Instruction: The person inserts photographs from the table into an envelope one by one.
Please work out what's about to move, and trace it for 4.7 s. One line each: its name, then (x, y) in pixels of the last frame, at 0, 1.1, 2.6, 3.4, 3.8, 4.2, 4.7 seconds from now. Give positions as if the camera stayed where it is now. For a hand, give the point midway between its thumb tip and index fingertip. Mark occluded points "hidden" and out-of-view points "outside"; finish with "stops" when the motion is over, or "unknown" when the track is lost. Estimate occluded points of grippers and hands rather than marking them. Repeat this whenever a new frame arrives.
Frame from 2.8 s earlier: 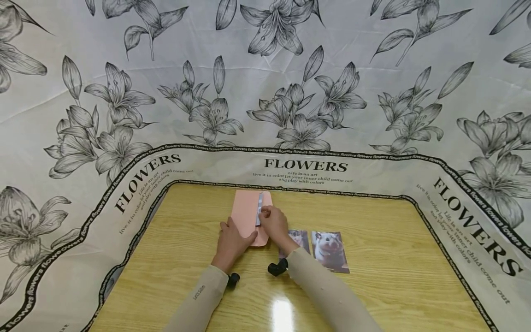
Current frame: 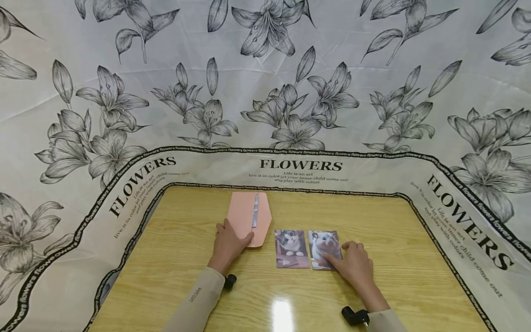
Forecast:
white hamster photo: (325, 250) (326, 251) (304, 221) (282, 211) (274, 210) (268, 209) (265, 208)
right hand: (341, 251) (346, 249) (324, 219) (302, 208) (294, 206) (289, 206) (285, 206)

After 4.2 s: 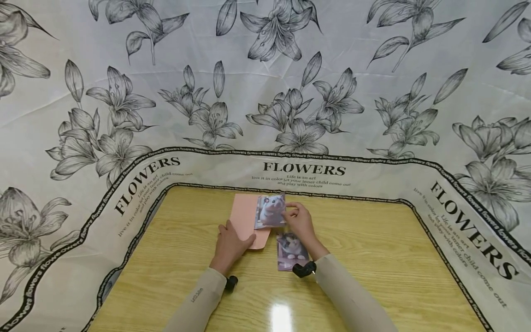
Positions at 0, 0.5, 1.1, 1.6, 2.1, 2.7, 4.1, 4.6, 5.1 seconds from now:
white hamster photo: (271, 211) (268, 210) (265, 211) (263, 212) (261, 213) stops
right hand: (292, 208) (288, 208) (282, 208) (279, 210) (274, 212) (271, 213) (269, 213) (282, 216) (296, 225)

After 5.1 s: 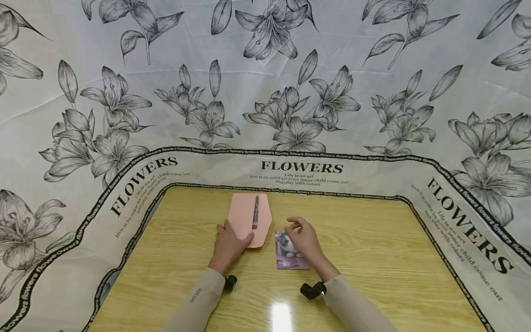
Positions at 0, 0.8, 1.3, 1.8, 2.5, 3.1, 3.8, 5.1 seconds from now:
kitten photo: (290, 252) (290, 252) (292, 251) (291, 251) (290, 251) (289, 252) (293, 237) (276, 214)
right hand: (294, 223) (310, 245) (310, 251) (308, 253) (307, 253) (308, 251) (312, 234) (295, 212)

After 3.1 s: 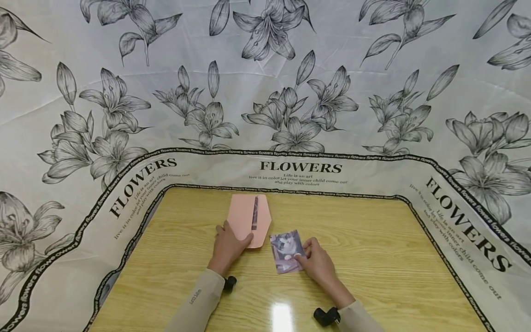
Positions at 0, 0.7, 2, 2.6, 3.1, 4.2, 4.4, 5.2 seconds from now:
kitten photo: (288, 252) (292, 236) (274, 214) (267, 213) (264, 212) (260, 212) (258, 212) (255, 214)
right hand: (308, 251) (312, 234) (294, 212) (287, 211) (282, 209) (274, 213) (272, 213) (266, 214)

